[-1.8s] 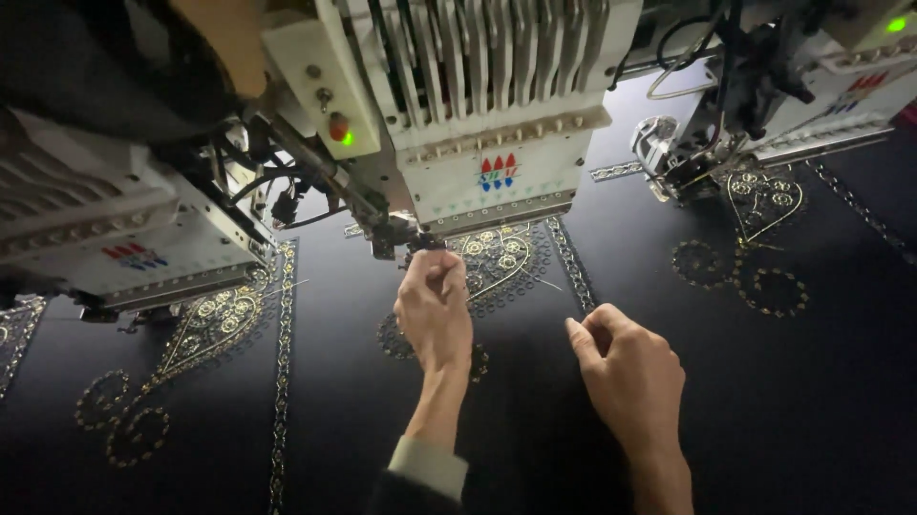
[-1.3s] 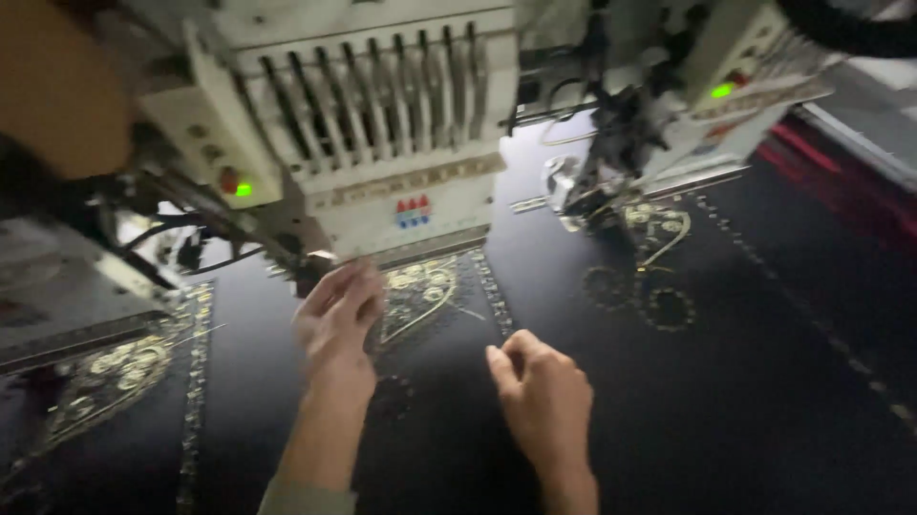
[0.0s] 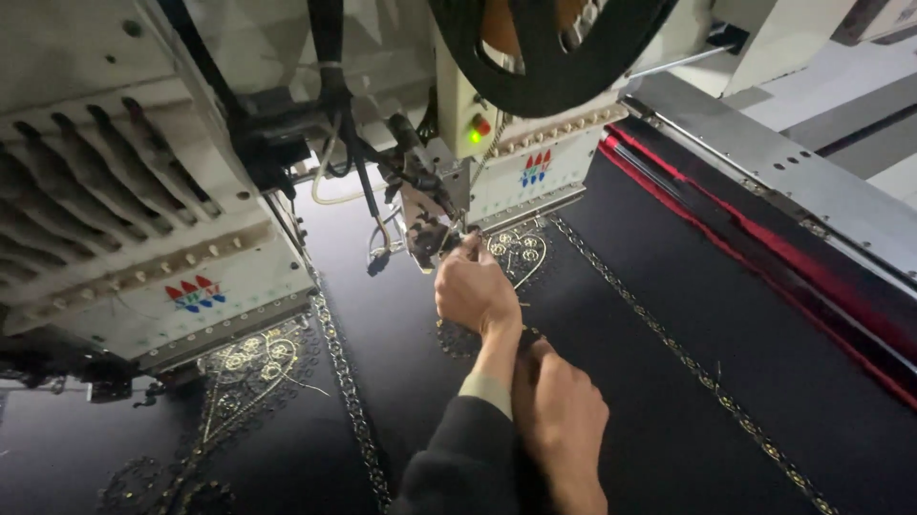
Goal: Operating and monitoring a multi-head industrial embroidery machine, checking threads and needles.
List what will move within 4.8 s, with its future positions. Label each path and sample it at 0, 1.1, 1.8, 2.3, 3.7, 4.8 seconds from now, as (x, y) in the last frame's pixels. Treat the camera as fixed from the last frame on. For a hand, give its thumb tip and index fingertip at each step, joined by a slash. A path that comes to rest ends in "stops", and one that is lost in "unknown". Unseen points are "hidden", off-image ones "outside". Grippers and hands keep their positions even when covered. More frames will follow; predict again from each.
left hand: (478, 245)/(470, 238) (413, 392)/(426, 386) (277, 336)/(266, 320) (278, 339)/(284, 328) (159, 377)/(147, 375) (154, 387)/(160, 391)
right hand: (525, 352)/(527, 379) (516, 323)/(523, 326) (327, 392)/(338, 398) (329, 388)/(344, 394) (202, 449)/(205, 453) (223, 425)/(235, 425)

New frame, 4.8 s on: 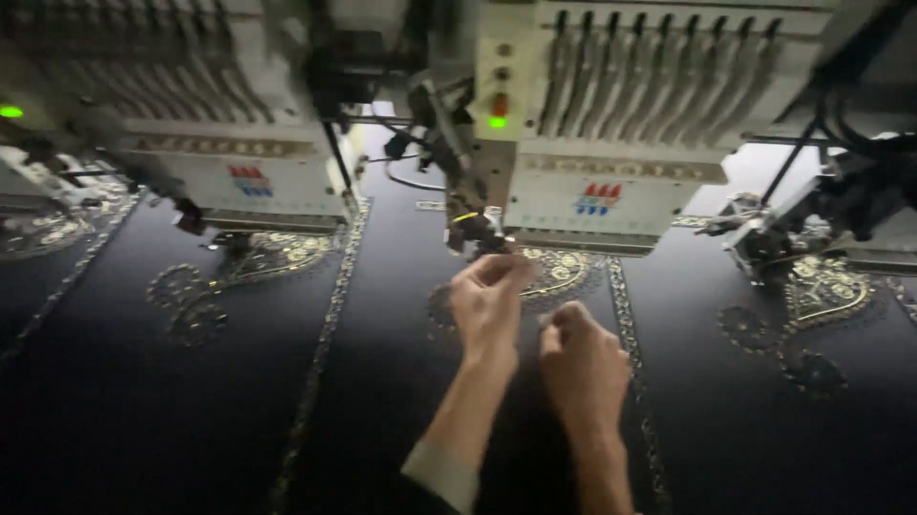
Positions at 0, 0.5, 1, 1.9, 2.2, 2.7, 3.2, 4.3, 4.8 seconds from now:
left hand: (532, 260)/(532, 267) (431, 295)/(436, 297) (368, 258)/(372, 245) (346, 246)/(355, 244) (231, 287)/(240, 281) (276, 246)/(267, 241) (250, 256)/(254, 244) (260, 333)/(261, 353) (258, 244)/(258, 258)
right hand: (551, 326)/(554, 331) (537, 364)/(543, 370) (401, 331)/(411, 341) (408, 341)/(417, 349) (332, 353)/(345, 358) (296, 323)/(310, 329) (294, 327)/(307, 334) (297, 310)/(293, 308) (240, 356)/(240, 369)

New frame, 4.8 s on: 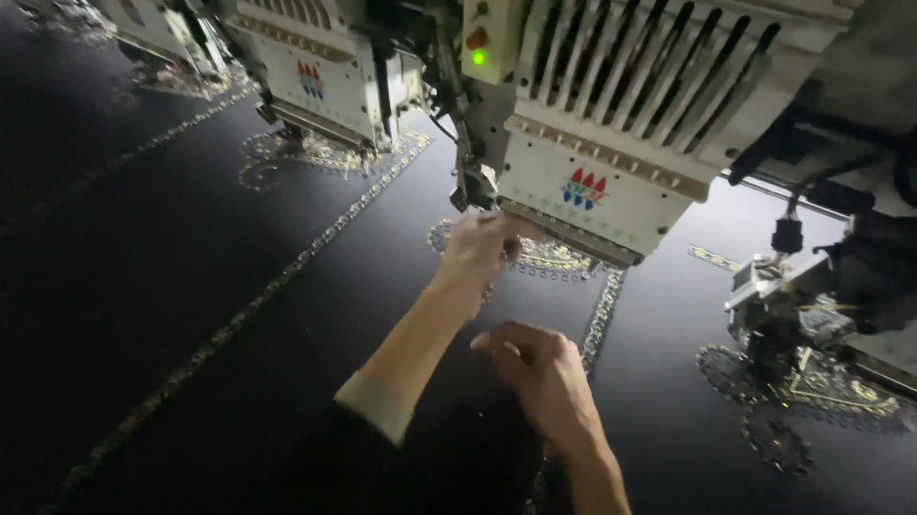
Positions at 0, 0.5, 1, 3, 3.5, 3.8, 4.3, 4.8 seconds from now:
left hand: (535, 232)/(530, 247) (530, 216)/(531, 211) outside outside (406, 243)/(420, 223) (470, 224)/(469, 202) (447, 230)/(455, 236) (308, 195)/(322, 204)
right hand: (492, 346)/(474, 356) (499, 363)/(488, 360) outside unknown

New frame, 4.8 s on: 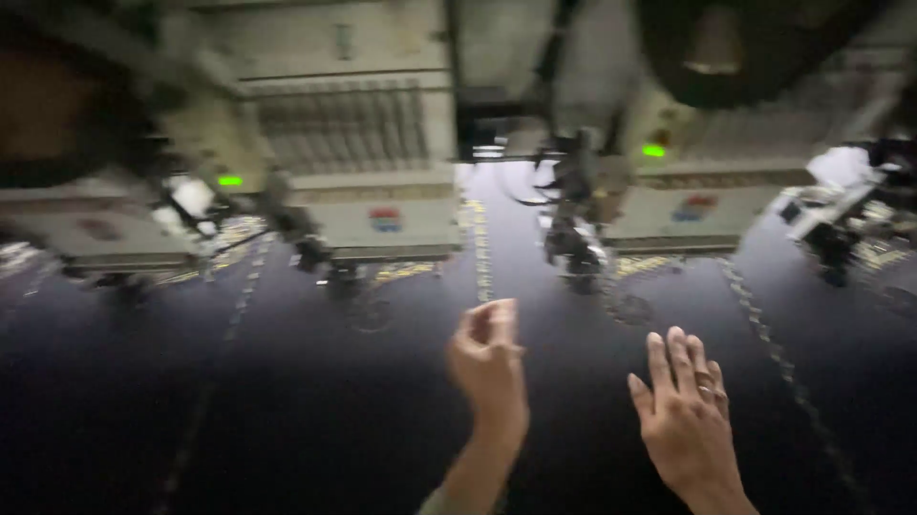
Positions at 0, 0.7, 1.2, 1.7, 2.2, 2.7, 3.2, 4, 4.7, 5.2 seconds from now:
left hand: (507, 302)/(516, 303) (488, 271)/(486, 257) (483, 292)/(490, 282) (418, 335)/(425, 328) (334, 280)/(331, 272) (329, 303)/(332, 297) (233, 294)/(253, 299) (207, 277)/(202, 264) (200, 275)/(202, 274) (195, 280)/(199, 272)
right hand: (624, 385)/(648, 338) (515, 322)/(538, 302) (526, 319)/(544, 299) (591, 331)/(605, 308) (374, 355)/(366, 332) (351, 351)/(360, 321) (322, 369)/(322, 344) (224, 367)/(234, 341) (235, 363)/(245, 329) (232, 360)/(240, 328)

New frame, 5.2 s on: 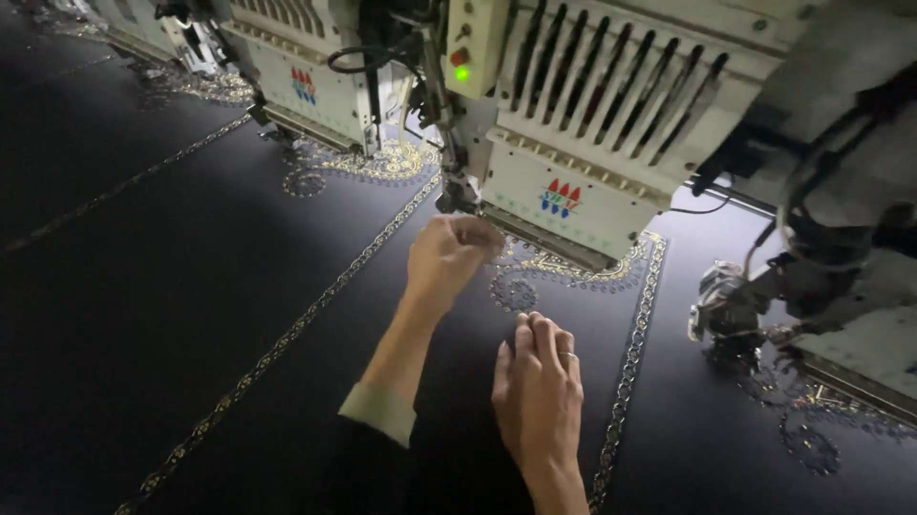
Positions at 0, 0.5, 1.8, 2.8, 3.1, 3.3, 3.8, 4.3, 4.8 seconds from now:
left hand: (501, 246)/(508, 240) (451, 280)/(450, 291) unknown
right hand: (502, 349)/(519, 318) (498, 373)/(517, 338) outside outside outside outside/(351, 477) (411, 426)/(453, 385) (441, 424)/(470, 386) (448, 421)/(482, 386)

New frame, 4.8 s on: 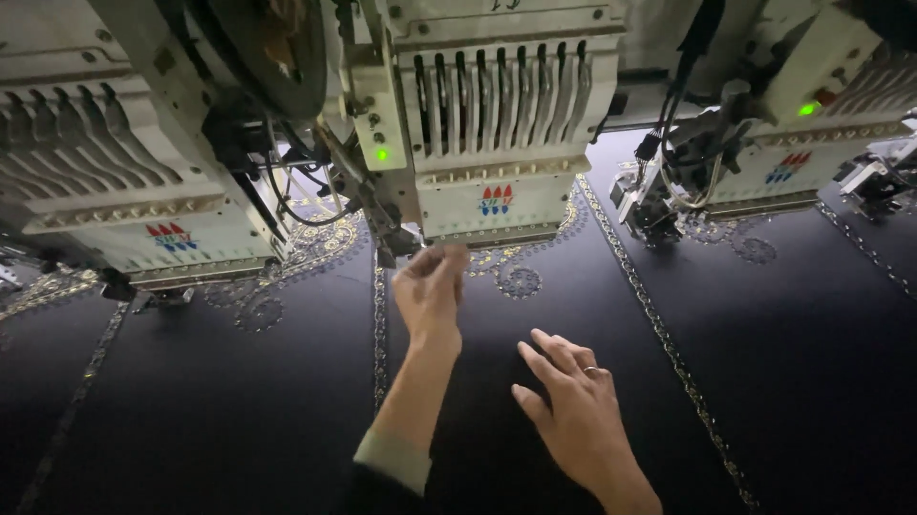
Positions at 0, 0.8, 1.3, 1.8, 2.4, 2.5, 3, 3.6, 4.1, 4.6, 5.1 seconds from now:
left hand: (463, 250)/(467, 254) (315, 298)/(315, 281) (343, 265)/(336, 260) (341, 288)/(348, 281) (242, 289)/(254, 317) (173, 326)/(209, 329) (192, 301)/(184, 280) (185, 309)/(195, 302) (186, 289)/(190, 280) outside outside
right hand: (519, 388)/(521, 345) (394, 398)/(413, 339) (374, 392)/(396, 335) (381, 392)/(401, 335) (354, 398)/(370, 346) (323, 418)/(335, 361) (207, 389)/(246, 337) (244, 384)/(262, 346) (266, 381)/(287, 337) (232, 463)/(260, 411) outside

